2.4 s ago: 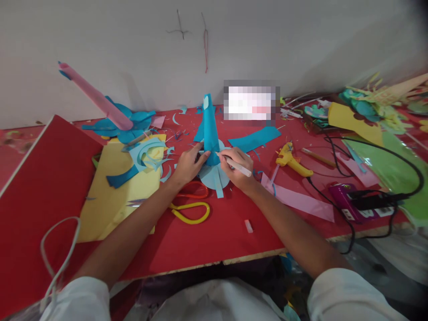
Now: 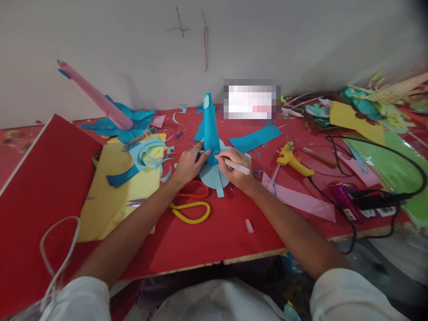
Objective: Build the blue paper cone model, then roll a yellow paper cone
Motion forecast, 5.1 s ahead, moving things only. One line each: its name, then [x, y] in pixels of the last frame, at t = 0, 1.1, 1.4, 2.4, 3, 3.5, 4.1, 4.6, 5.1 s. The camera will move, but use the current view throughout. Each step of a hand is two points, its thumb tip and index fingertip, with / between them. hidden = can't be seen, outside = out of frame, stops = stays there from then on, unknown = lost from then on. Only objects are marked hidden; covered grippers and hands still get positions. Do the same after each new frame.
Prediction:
white pen: [233, 165] [232, 165] [233, 165] [236, 165] [235, 165] [231, 157] [229, 154] [230, 152] [235, 153]
left hand: [210, 151]/[208, 148] [209, 150]/[207, 149] [209, 150]/[207, 149] [209, 150]/[207, 149] [209, 150]/[207, 148] [208, 151]/[203, 151] [208, 154]/[209, 152] [208, 151]/[207, 152] [215, 159]/[210, 142]
right hand: [220, 158]/[218, 160] [219, 160]/[216, 161] [219, 159]/[216, 161] [223, 157]/[221, 160] [223, 159]/[221, 162] [223, 152]/[218, 146] [215, 156]/[222, 141] [218, 153]/[221, 141] [224, 148]/[221, 146]

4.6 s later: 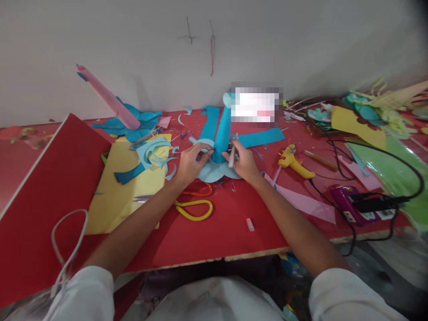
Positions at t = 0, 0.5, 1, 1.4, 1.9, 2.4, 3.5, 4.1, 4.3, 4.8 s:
blue paper cone model with light blue base: [222, 143] [219, 148] [212, 144] [217, 146] stops
white pen: [233, 152] [238, 154] [231, 153] [236, 151] [236, 153] [236, 151] [237, 156] [257, 156] [244, 161] [238, 164]
left hand: [212, 151]/[211, 152] [219, 159]/[214, 143] [215, 152]/[207, 136] [216, 154]/[214, 141] [217, 156]/[212, 142] [218, 160]/[216, 134] [210, 153]/[213, 133] [213, 154]/[219, 139] stops
right hand: [221, 153]/[224, 142] [228, 148]/[225, 146] [215, 164]/[220, 138] [221, 156]/[224, 138] [224, 156]/[223, 141] [224, 153]/[224, 139] [230, 148]/[225, 144] [237, 149]/[231, 147] [226, 155]/[226, 158] [220, 159]/[220, 161]

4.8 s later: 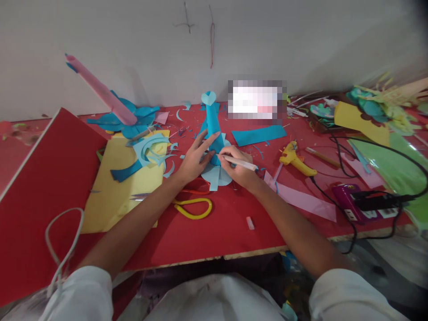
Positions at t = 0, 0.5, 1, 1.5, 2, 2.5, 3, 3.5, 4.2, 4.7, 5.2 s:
left hand: [214, 152]/[218, 133] [214, 153]/[217, 133] [214, 153]/[217, 133] [214, 153]/[217, 133] [214, 153]/[218, 134] [215, 153]/[218, 133] [214, 153]/[217, 133] [214, 153]/[217, 133] [214, 153]/[217, 134] [214, 153]/[217, 133] [213, 149]/[213, 145]
right hand: [220, 156]/[220, 159] [223, 154]/[223, 157] [221, 157]/[221, 160] [222, 155]/[222, 159] [219, 156]/[219, 159] [221, 155]/[221, 157] [221, 155]/[222, 158] [222, 155]/[222, 159] [220, 156]/[221, 158] [223, 156]/[223, 158] [229, 147]/[229, 149]

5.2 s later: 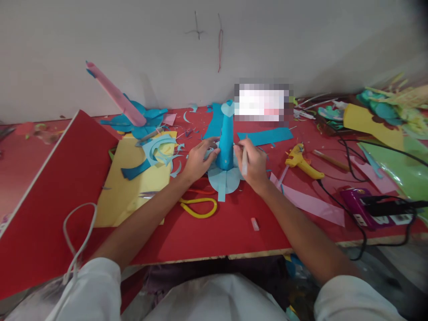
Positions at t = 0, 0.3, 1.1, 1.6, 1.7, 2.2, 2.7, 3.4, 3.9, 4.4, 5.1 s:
blue paper cone model with light blue base: [226, 148] [224, 150] [224, 139] [234, 141] [235, 139] [233, 141] [229, 144] [221, 146] [216, 144] stops
white pen: [244, 158] [243, 159] [240, 152] [246, 150] [247, 151] [243, 151] [245, 153] [243, 151] [256, 158] [246, 165] [241, 164]
left hand: [220, 150]/[219, 145] [221, 153]/[216, 156] [215, 151]/[217, 151] [217, 147]/[219, 151] [214, 145]/[217, 147] [219, 153]/[219, 152] [212, 143]/[213, 141] [225, 158]/[220, 134] [217, 146]/[213, 134] unknown
right hand: [235, 148]/[235, 150] [227, 155]/[231, 152] [227, 150]/[232, 140] [234, 146]/[237, 140] [234, 146]/[237, 138] [229, 148]/[236, 137] [232, 149]/[231, 143] [230, 151]/[231, 135] [235, 152]/[229, 153] [226, 161]/[224, 160] [228, 159]/[223, 155]

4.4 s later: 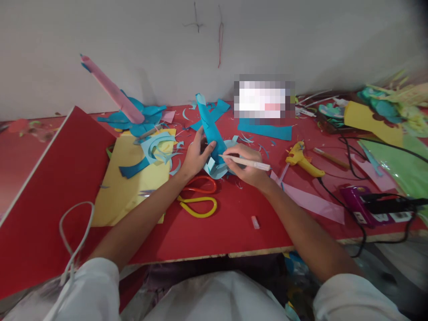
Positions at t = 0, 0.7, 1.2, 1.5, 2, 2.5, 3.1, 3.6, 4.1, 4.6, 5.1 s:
right hand: [226, 158]/[224, 158] [229, 156]/[224, 153] [229, 157]/[227, 156] [229, 157]/[226, 154] [228, 157]/[225, 153] [227, 157]/[225, 155] [231, 154]/[231, 155] [233, 154]/[232, 153] [233, 155]/[233, 156] [231, 157]/[231, 159] [232, 157]/[233, 160]

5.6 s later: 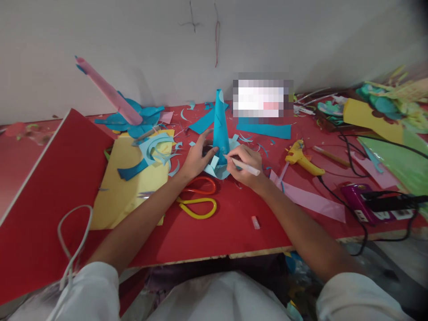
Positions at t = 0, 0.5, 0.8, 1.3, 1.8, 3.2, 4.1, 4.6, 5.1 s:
blue paper cone model with light blue base: [221, 139] [221, 139] [221, 139] [221, 139] [221, 139] [221, 140] [222, 141] [228, 147] [224, 147]
white pen: [243, 165] [242, 166] [243, 166] [244, 165] [244, 165] [244, 163] [257, 149] [241, 153] [239, 156]
left hand: [218, 148]/[214, 130] [219, 148]/[214, 130] [219, 149]/[214, 130] [219, 149]/[214, 130] [219, 149]/[214, 130] [219, 149]/[214, 130] [217, 147]/[214, 142] [222, 152]/[217, 158] [201, 135]/[204, 137]
right hand: [230, 158]/[231, 161] [229, 160]/[230, 163] [229, 160]/[231, 163] [230, 159]/[232, 163] [230, 159]/[232, 163] [229, 160]/[233, 165] [244, 142]/[238, 137] [226, 151]/[231, 138] [226, 151]/[227, 139]

